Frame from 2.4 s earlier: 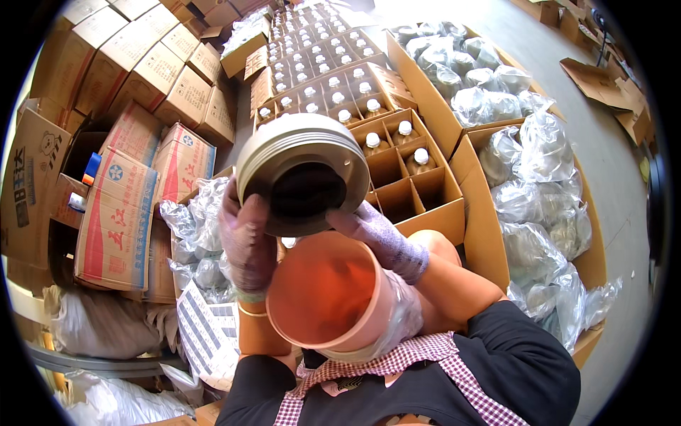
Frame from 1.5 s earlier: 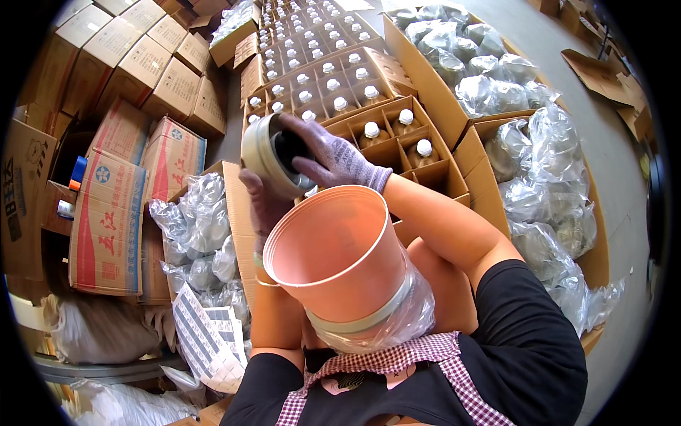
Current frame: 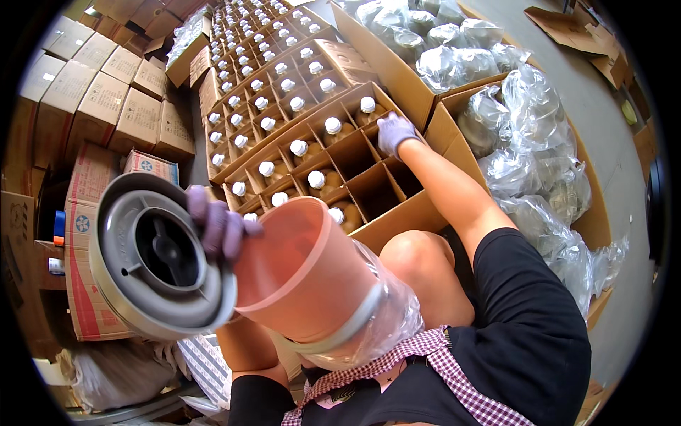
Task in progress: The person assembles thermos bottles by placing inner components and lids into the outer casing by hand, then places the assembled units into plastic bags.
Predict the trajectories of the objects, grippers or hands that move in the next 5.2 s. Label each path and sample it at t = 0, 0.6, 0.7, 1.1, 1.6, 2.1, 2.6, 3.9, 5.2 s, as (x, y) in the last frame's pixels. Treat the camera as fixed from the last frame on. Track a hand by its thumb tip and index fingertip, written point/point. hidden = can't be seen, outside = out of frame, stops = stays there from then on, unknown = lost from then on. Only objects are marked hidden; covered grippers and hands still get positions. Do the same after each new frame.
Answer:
pink thermos casing: (317, 282) (317, 282) (317, 282) (320, 297) (327, 303) (324, 302) (331, 312) (313, 312) (313, 312)
grey threaded thermos base cap: (162, 256) (153, 304) (143, 326) (226, 358) (232, 367) (246, 358) (274, 336) (254, 251) (268, 255)
silver glass thermos liner: (392, 138) (160, 112) (89, 241) (245, 255) (281, 278) (271, 268) hidden hidden hidden
left hand: (157, 225)/(187, 215) (154, 275)/(142, 205) (132, 277)/(122, 214) (201, 279)/(179, 216) (239, 294)/(222, 240) (247, 301)/(240, 255) (246, 329)/(279, 264) (245, 271)/(225, 257) (248, 304)/(245, 264)
right hand: (382, 132)/(382, 122) (291, 73)/(299, 12) (275, 200)/(261, 77) (326, 220)/(297, 160) (267, 274)/(289, 229) (306, 274)/(261, 251) (330, 257)/(300, 252) (308, 270)/(278, 213) (320, 238)/(292, 216)

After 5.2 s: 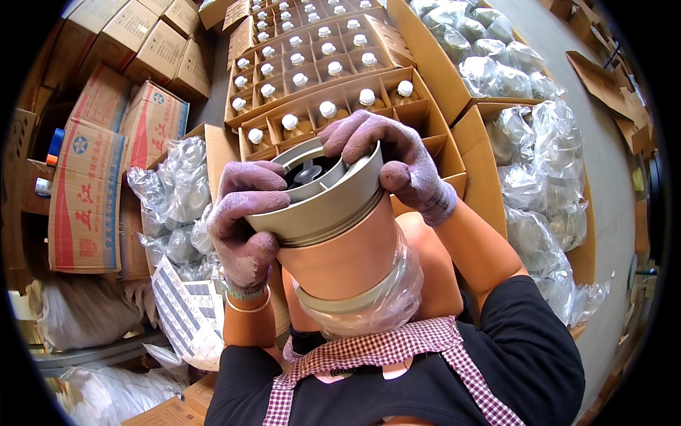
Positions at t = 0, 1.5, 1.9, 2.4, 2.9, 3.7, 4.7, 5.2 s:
pink thermos casing: (346, 266) (353, 244) (367, 239) (378, 376) (367, 377) (351, 376) (332, 389) (363, 309)
grey threaded thermos base cap: (317, 192) (326, 163) (338, 168) (415, 401) outside (266, 307) (241, 414) (221, 362)
clear plastic bag: (372, 309) (372, 309) (372, 309) hidden hidden (364, 394) (336, 400) (370, 317)
left hand: (282, 243)/(282, 200) (262, 166)/(280, 156) (303, 174)/(299, 161) (348, 221)/(368, 205) (352, 308)/(371, 286) (305, 377)/(302, 350) (227, 377)/(227, 361) (256, 300)/(263, 264)
right hand: (386, 183)/(346, 159) (368, 140)/(355, 126) (392, 143)/(365, 133) (453, 406)/(413, 375) outside (384, 315)/(378, 284) (415, 337)/(432, 319) (407, 331)/(396, 322)

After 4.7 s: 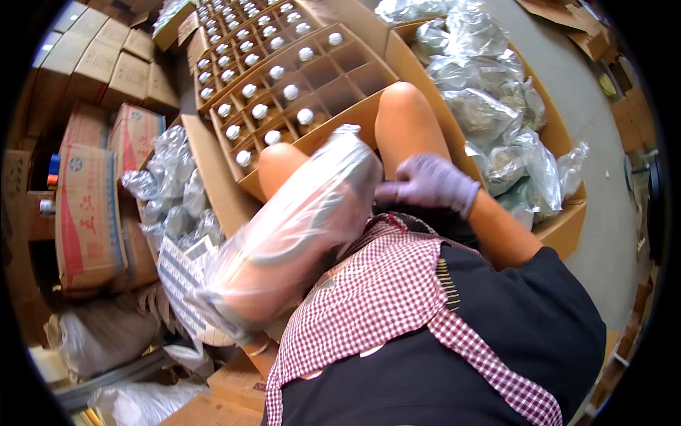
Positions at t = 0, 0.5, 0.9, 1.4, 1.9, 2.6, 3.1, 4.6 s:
pink thermos casing: (293, 236) (315, 179) (597, 134) (575, 115) (533, 138) stops
grey threaded thermos base cap: (223, 311) (201, 253) (517, 79) hidden hidden hidden hidden hidden
clear plastic bag: (293, 236) (318, 179) (595, 135) (576, 113) (539, 133) (545, 132) stops
left hand: (209, 273)/(209, 258) (227, 196)/(232, 174) (332, 110)/(345, 98) (282, 145)/(293, 138) (277, 149)/(289, 142) (277, 141)/(290, 136) (266, 145)/(274, 136) (376, 157)/(372, 120)
right hand: (369, 189)/(390, 185) (371, 204)/(358, 198) (603, 187)/(598, 179) (576, 136)/(577, 144) (523, 142)/(529, 148) (518, 160)/(525, 166) (560, 134)/(564, 132) (561, 68)/(545, 1)

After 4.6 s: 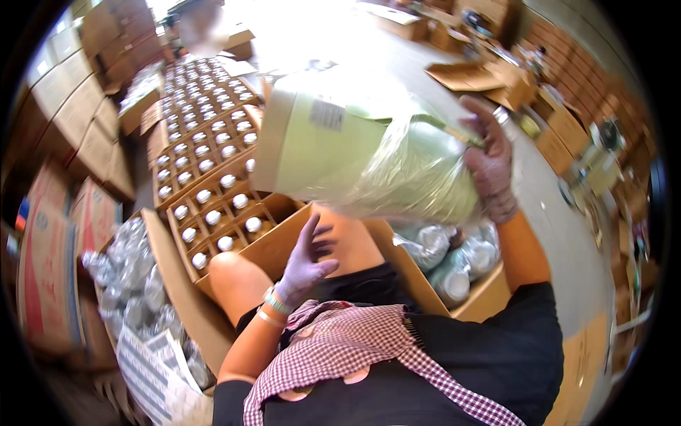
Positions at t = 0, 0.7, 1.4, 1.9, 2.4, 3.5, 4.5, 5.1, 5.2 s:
green thermos casing: (367, 154) (254, 250) (273, 238) (273, 238) (255, 258) stops
grey threaded thermos base cap: (271, 138) (229, 206) (249, 188) (227, 170) (257, 180) (220, 179) (201, 192) (169, 241) (164, 257)
clear plastic bag: (410, 170) (261, 268) (270, 240) (270, 240) (271, 249) (272, 272) stops
left hand: (328, 256)/(324, 226) (272, 266)/(212, 244) (188, 238)/(178, 220) (172, 229)/(179, 192) (199, 186)/(221, 175) (205, 193)/(209, 182) (218, 202)/(216, 194) (159, 246)/(158, 238) (160, 257)/(163, 245)
right hand: (471, 157)/(459, 104) (283, 283)/(286, 232) (283, 174)/(276, 162) (271, 162)/(251, 145) (237, 221)/(226, 202) (230, 144)/(221, 154) (205, 193)/(203, 163) (263, 237)/(253, 233) (254, 226)/(248, 221)

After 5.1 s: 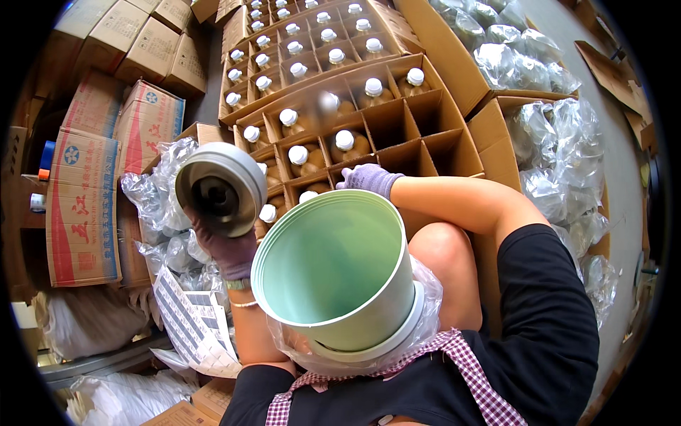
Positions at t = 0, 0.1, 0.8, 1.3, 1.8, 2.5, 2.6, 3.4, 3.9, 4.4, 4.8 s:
green thermos casing: (338, 275) (338, 275) (334, 293) (331, 299) (329, 328) (329, 328) (329, 328) (329, 328) (345, 330) (364, 326) (360, 321)
grey threaded thermos base cap: (220, 190) (211, 214) (79, 256) (196, 339) (201, 233) (224, 166) (253, 176) (310, 258) (318, 254) (341, 242) (336, 228)
silver glass thermos liner: (345, 186) (343, 186) (168, 204) (274, 290) (305, 254) (321, 256) (321, 256) hidden hidden hidden hidden
left hand: (199, 213)/(202, 193) (200, 231)/(207, 205) (147, 185)/(123, 132) (239, 308)/(246, 273) (160, 260)/(178, 222) (147, 253)/(181, 171) (187, 272)/(215, 176) (289, 344)/(288, 259) (230, 275)/(291, 228) (303, 277)/(312, 225) (244, 192)/(261, 161)
right hand: (357, 197)/(344, 186) (350, 188)/(342, 176) (350, 263)/(325, 136) (338, 263)/(282, 244) (318, 267)/(312, 217) (320, 194)/(340, 171) (335, 127)/(320, 100) (403, 271)/(351, 224) (391, 170)/(340, 199) (410, 171)/(379, 199) (373, 207)/(339, 178)

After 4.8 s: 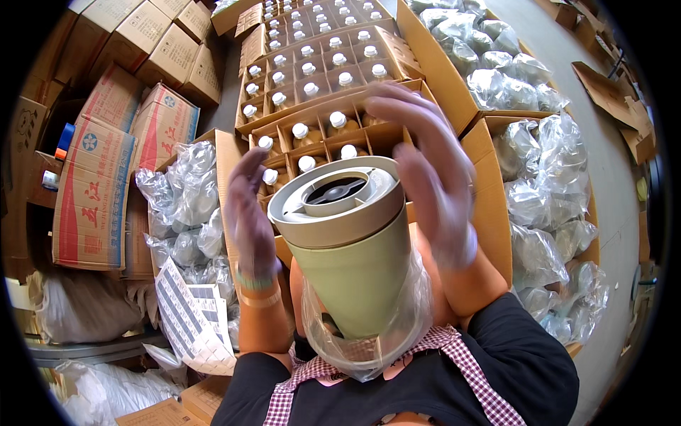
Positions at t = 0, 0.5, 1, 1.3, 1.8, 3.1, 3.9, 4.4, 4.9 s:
green thermos casing: (354, 277) (344, 280) (353, 277) (393, 369) (388, 377) (314, 351) (286, 329) (273, 353) (285, 333)
grey threaded thermos base cap: (337, 200) (321, 207) (341, 205) (405, 414) (424, 333) (208, 374) hidden hidden hidden
clear plastic bag: (367, 343) (367, 343) (367, 343) (368, 380) (368, 422) (303, 366) (293, 335) (282, 352) (294, 328)
left hand: (260, 183)/(275, 160) (289, 210)/(309, 207) (279, 221)/(301, 217) (367, 286)/(403, 247) (366, 353)/(357, 316) (199, 378)/(189, 346) (228, 335)/(231, 321) (186, 306)/(190, 294) (183, 289)/(186, 277)
right hand: (365, 182)/(340, 165) (346, 213)/(356, 191) (375, 207)/(388, 191) (446, 406)/(451, 354) (426, 370)/(456, 341) (367, 417)/(355, 396) (376, 399)/(337, 335) (369, 401)/(343, 363) (378, 394)/(356, 330)

